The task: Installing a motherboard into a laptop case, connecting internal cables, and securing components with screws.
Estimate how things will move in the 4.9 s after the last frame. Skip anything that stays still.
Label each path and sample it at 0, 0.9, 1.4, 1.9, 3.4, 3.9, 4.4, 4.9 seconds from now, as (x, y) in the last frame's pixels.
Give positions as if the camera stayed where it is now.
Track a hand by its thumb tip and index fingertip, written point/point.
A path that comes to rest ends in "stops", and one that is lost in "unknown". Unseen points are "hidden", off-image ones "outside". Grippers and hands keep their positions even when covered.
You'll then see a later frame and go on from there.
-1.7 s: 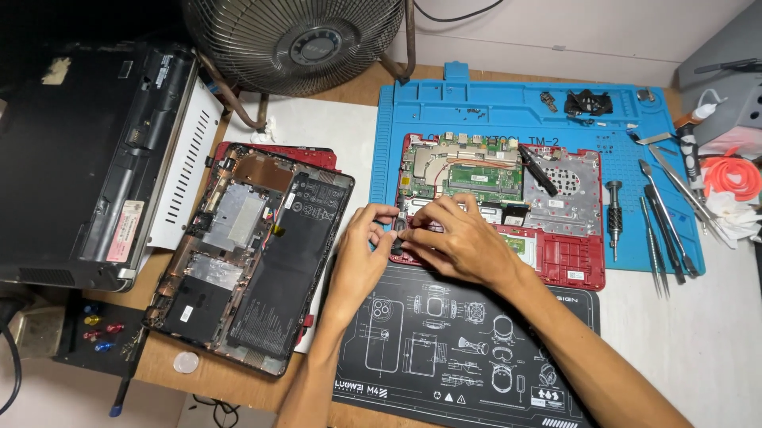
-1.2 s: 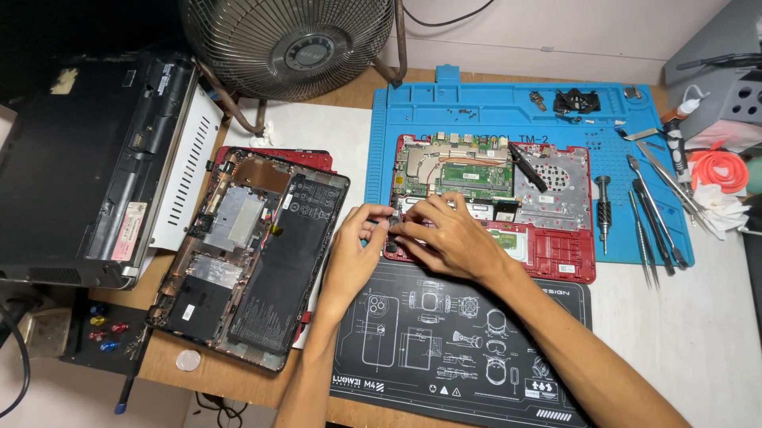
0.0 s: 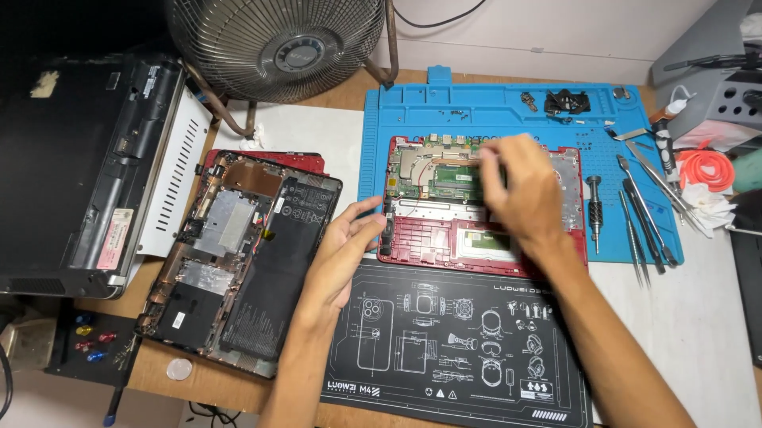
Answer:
red laptop case with motherboard: (482, 204) (497, 215) (489, 212) (471, 223) (489, 241) (489, 246) stops
left hand: (386, 222)/(381, 198) (396, 229)/(395, 204) (385, 222)/(375, 195) (368, 212)/(372, 184) (418, 175)/(445, 162) (419, 183)/(448, 167) (427, 187)/(444, 167) (425, 190)/(443, 170)
right hand: (485, 154)/(482, 154) (570, 143)/(577, 140) (576, 135)/(575, 133) (569, 153)/(582, 181) (459, 189)/(459, 172) (453, 203)/(460, 198) (448, 193)/(448, 188) (445, 197)/(449, 195)

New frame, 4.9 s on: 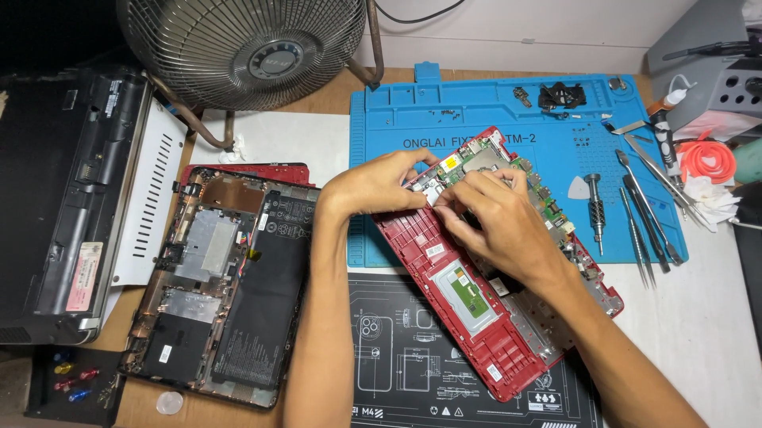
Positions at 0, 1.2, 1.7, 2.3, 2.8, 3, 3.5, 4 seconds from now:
red laptop case with motherboard: (491, 259) (478, 246) (479, 249) (481, 250) (482, 251) (481, 252) (479, 251) (479, 258)
left hand: (418, 200)/(436, 176) (411, 199)/(419, 157) (409, 201)/(409, 166) (419, 226)/(419, 156) (426, 230)/(417, 154) (421, 229)/(413, 159) (424, 155)/(413, 171) (409, 165)/(404, 180)
right hand: (441, 209)/(445, 206) (440, 224)/(442, 219) (443, 226)/(445, 222) (442, 243)/(435, 233) (447, 232)/(447, 229) (457, 227)/(459, 228) (482, 224)/(484, 231) (503, 226)/(503, 229)

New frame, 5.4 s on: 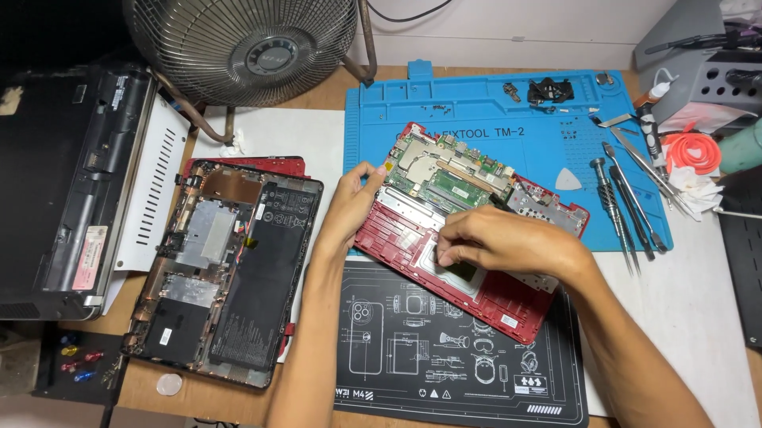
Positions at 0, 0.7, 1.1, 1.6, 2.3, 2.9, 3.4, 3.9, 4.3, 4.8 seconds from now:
red laptop case with motherboard: (464, 232) (460, 228) (477, 204) (476, 189) (494, 188) (500, 191) stops
slim metal tweezers: (623, 232) (623, 232) (623, 232) (623, 232) (623, 232) (655, 224) (723, 202) (724, 243) outside (690, 240)
silver metal spudger: (635, 197) (635, 197) (635, 197) (635, 197) (635, 197) (649, 190) (660, 192) (681, 220) (727, 326) (652, 226)
left hand: (379, 173)/(383, 184) (371, 168)/(379, 174) (372, 170)/(381, 175) (375, 183)/(381, 188) (431, 213)/(404, 175) (597, 237)/(622, 220) (608, 209)/(632, 213) (603, 210)/(627, 213) (581, 209)/(627, 205) (593, 211)/(625, 213)
right hand: (437, 264)/(441, 265) (471, 177)/(468, 169) (588, 131)/(573, 125) (643, 193)/(627, 200) (625, 242)/(627, 210) (650, 246)/(652, 230) (691, 225)/(695, 216) (701, 267)/(705, 273) (746, 380)/(748, 380) (669, 261)/(675, 267)

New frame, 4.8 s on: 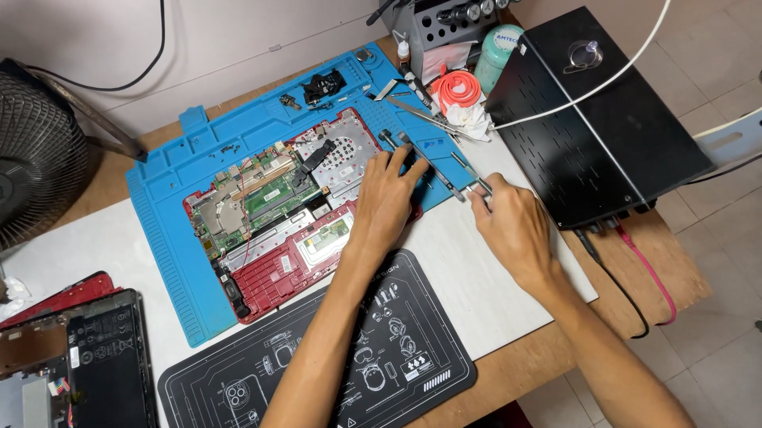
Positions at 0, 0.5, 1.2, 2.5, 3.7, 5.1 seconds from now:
slim metal tweezers: (473, 175) (465, 171) (454, 178) (497, 153) (191, 225) (178, 283)
precision screwdriver: (396, 152) (419, 153) (435, 149) (461, 156) (434, 148) (434, 148)
left hand: (400, 182)/(423, 172) (433, 170)/(444, 174) (421, 176)/(441, 158) (436, 161)/(454, 141) (198, 262)/(210, 239) (220, 289)/(241, 283)
right hand: (475, 195)/(483, 197) (453, 184)/(459, 192) (447, 188)/(455, 183) (481, 161)/(482, 162) (278, 192)/(274, 179) (261, 261)/(258, 253)

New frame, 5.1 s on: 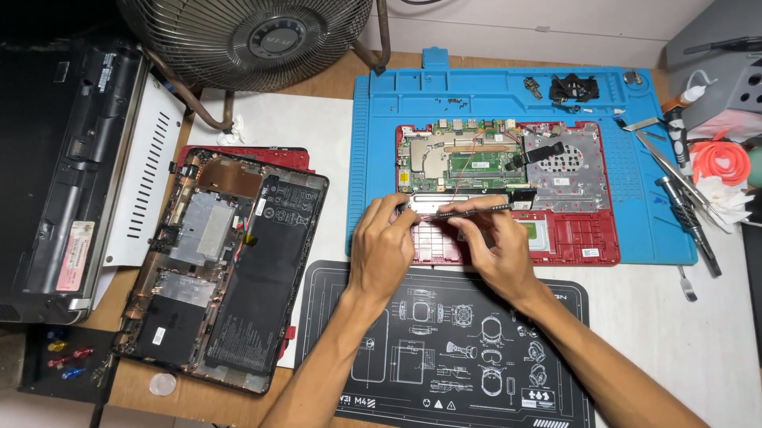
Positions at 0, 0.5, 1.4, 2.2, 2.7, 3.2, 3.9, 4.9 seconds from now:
slim metal tweezers: (474, 210) (469, 215) (499, 192) (485, 206) (496, 202) (507, 197) (504, 200) (547, 175)
left hand: (399, 220)/(417, 226) (395, 222)/(416, 225) (406, 223)/(423, 223) (408, 224)/(431, 222) (425, 230)/(447, 224) (424, 231)/(447, 224) (426, 230)/(455, 224) (454, 221)/(478, 195)
right hand: (459, 219)/(462, 211) (454, 221)/(459, 213) (486, 202)/(491, 190) (476, 212)/(481, 202) (483, 211)/(487, 200) (495, 205)/(498, 193) (491, 210)/(493, 199) (528, 183)/(540, 167)

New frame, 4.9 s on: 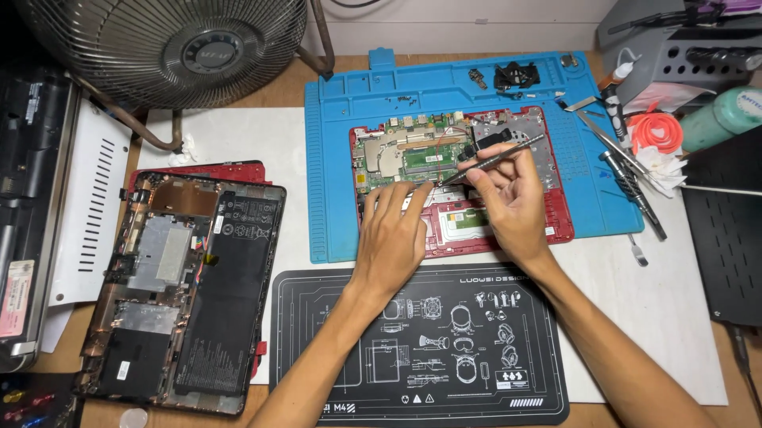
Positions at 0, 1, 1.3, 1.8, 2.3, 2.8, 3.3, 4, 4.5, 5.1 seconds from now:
slim metal tweezers: (492, 160) (494, 167) (492, 168) (492, 170) (498, 172) (590, 160) (546, 168) (566, 110) (550, 103) (503, 131)
left hand: (411, 215)/(431, 187) (415, 215)/(429, 208) (415, 215)/(429, 214) (412, 215)/(428, 214) (422, 217)/(437, 206) stops
right hand: (475, 170)/(485, 153) (476, 173)/(487, 162) (477, 176)/(486, 165) (476, 178)/(484, 169) (481, 180)/(488, 168) (576, 156)/(590, 149) (529, 166)/(545, 158) (558, 114)/(565, 100) (537, 117)/(539, 103) (503, 150)/(500, 130)

